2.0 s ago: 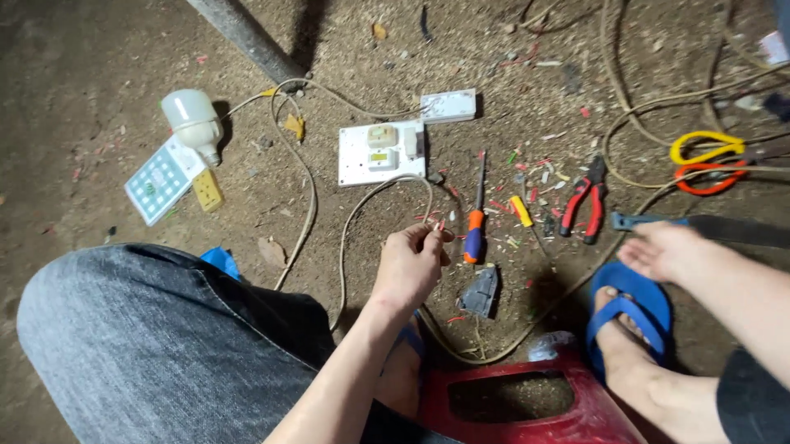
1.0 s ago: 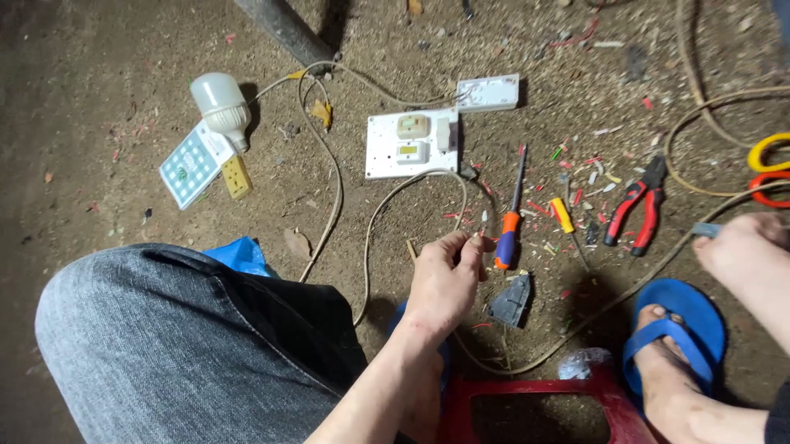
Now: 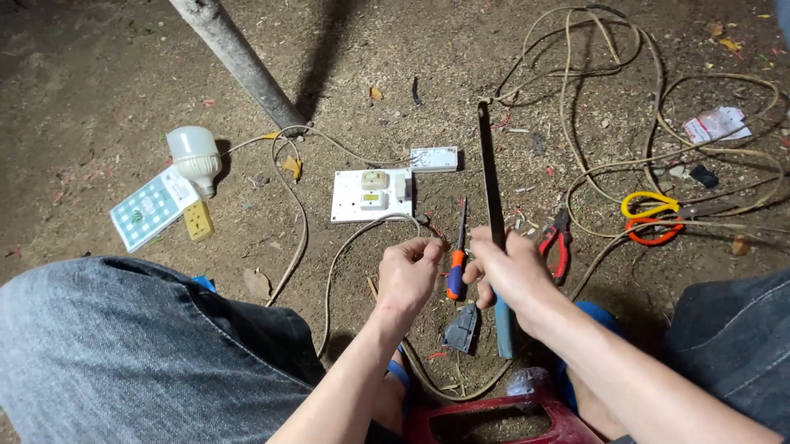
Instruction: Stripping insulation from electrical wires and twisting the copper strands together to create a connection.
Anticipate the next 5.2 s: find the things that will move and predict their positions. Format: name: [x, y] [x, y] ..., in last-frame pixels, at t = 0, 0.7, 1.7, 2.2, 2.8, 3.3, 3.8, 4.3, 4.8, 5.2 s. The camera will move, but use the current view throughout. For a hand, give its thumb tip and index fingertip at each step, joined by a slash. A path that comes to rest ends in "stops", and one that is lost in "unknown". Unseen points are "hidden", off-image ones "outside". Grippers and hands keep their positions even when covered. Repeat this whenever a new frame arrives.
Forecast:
knife with blue handle: [496, 234] [491, 260] [496, 300] [484, 286] [485, 287] [487, 290] [486, 295] [479, 295] [473, 304] [474, 303]
left hand: [443, 246]/[449, 247] [423, 231]/[439, 233] [422, 227]/[424, 229] [416, 226]/[414, 221] [420, 232]/[421, 226] [423, 231]/[422, 228] [425, 237]/[425, 236] [424, 241]/[425, 238] [421, 244]/[422, 245] [428, 243]/[428, 247]
right hand: [473, 242]/[471, 237] [479, 202]/[456, 221] [447, 235]/[431, 226] [444, 221]/[460, 251] [444, 226]/[457, 251] [449, 243]/[429, 234] [448, 244]/[435, 244] [440, 246]/[435, 245] [432, 256]/[431, 245] [435, 251]/[433, 246]

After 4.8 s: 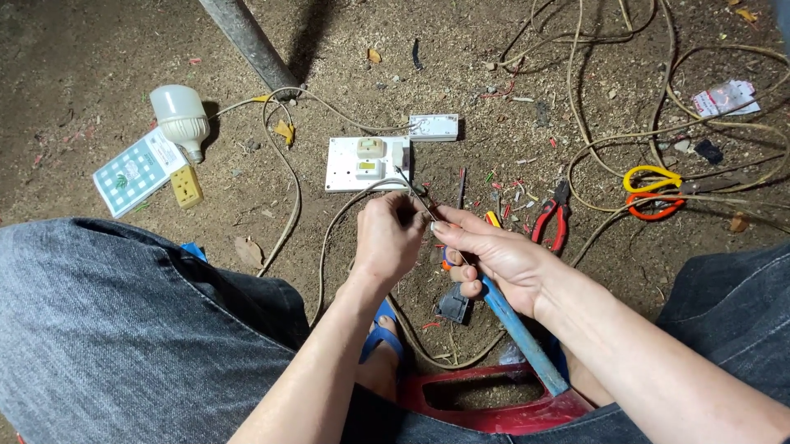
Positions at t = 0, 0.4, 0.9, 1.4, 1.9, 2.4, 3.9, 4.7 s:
left hand: [423, 214]/[424, 215] [431, 213]/[431, 217] [432, 208]/[431, 217] [434, 219]/[429, 223] [422, 224]/[429, 231] [424, 220]/[430, 225] stops

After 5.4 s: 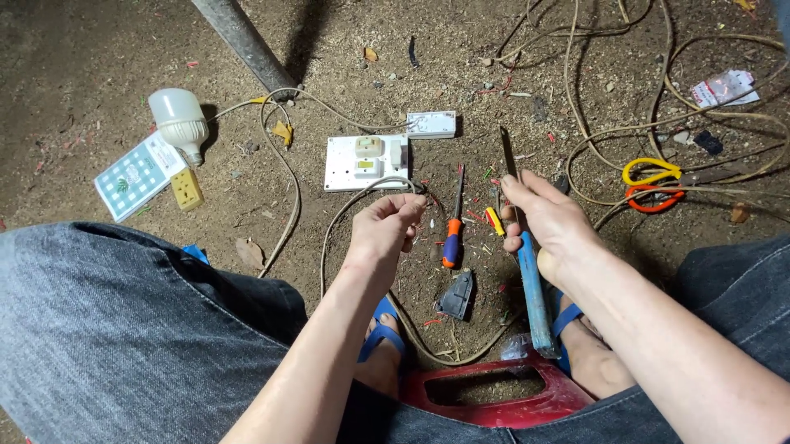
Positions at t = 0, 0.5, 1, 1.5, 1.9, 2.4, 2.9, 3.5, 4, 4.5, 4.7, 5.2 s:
knife with blue handle: [523, 241] [505, 250] [506, 246] [534, 267] [606, 254] stops
left hand: [424, 201]/[422, 203] [431, 192]/[431, 191] [429, 193]/[428, 184] [426, 195]/[420, 184] [428, 201]/[414, 188] [440, 210]/[415, 197] [434, 203]/[412, 195] [429, 211]/[413, 187] [419, 221]/[408, 205] [420, 219]/[408, 200] [429, 214]/[412, 194] [416, 210]/[392, 197]
right hand: [502, 181]/[520, 173] [468, 175]/[450, 187] [469, 168]/[449, 195] [531, 244]/[532, 247] [519, 208]/[522, 215] [429, 238]/[431, 237] [430, 217]/[432, 225] [425, 221]/[430, 225] [432, 242]/[439, 238] [432, 235]/[439, 237] [434, 233]/[440, 237] [426, 231]/[443, 238]

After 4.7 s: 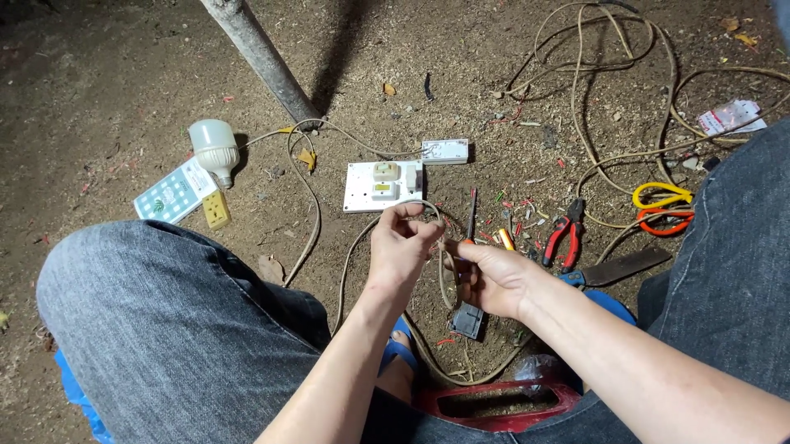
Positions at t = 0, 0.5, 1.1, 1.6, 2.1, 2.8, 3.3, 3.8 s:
beige cable with red and white wire ends: [363, 231] [361, 234] [398, 203] [391, 208] [364, 233] stops
left hand: [438, 229]/[423, 211] [426, 225]/[404, 213] [420, 214]/[396, 211] [406, 219]/[391, 218] [451, 227]/[437, 235] [436, 233]/[435, 234] [454, 241]/[453, 245] [451, 240]/[451, 242]
right hand: [443, 247]/[449, 252] [435, 244]/[452, 252] [433, 236]/[440, 240] [425, 239]/[430, 246] [446, 244]/[457, 253] [446, 238]/[451, 240] [453, 222]/[458, 230] [450, 232]/[458, 237]

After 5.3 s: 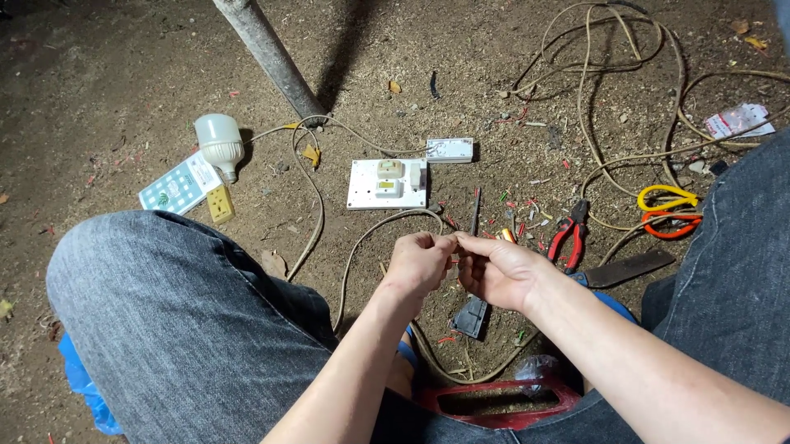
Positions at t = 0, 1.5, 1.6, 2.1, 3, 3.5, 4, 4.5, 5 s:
beige cable with red and white wire ends: [368, 231] [360, 235] [361, 235] [363, 233] [365, 224] [370, 220] [369, 225] [375, 185] [372, 184]
left hand: [454, 241]/[454, 254] [449, 215]/[444, 211] [454, 219]/[445, 216] [457, 230]/[451, 232] [461, 231]/[456, 225] [475, 249]/[465, 240] [455, 237]/[453, 243] [478, 231]/[467, 196] [476, 214]/[481, 228]
right hand: [454, 236]/[458, 241] [456, 213]/[451, 207] [458, 212]/[454, 209] [469, 221]/[471, 224] [460, 227]/[464, 225] [476, 222]/[475, 226] [556, 150]/[545, 158] [538, 161]/[528, 167] [474, 197]/[467, 208]

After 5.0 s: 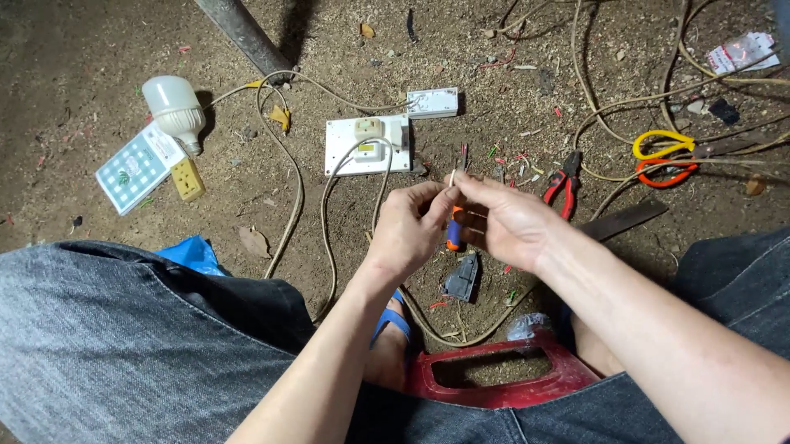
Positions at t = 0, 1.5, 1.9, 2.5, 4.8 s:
beige cable with red and white wire ends: [342, 159] [346, 152] [340, 152] [329, 145] [330, 163]
left hand: [461, 187]/[468, 200] [436, 188]/[448, 203] [434, 192]/[444, 208] [419, 206]/[428, 216] [423, 204]/[434, 214]

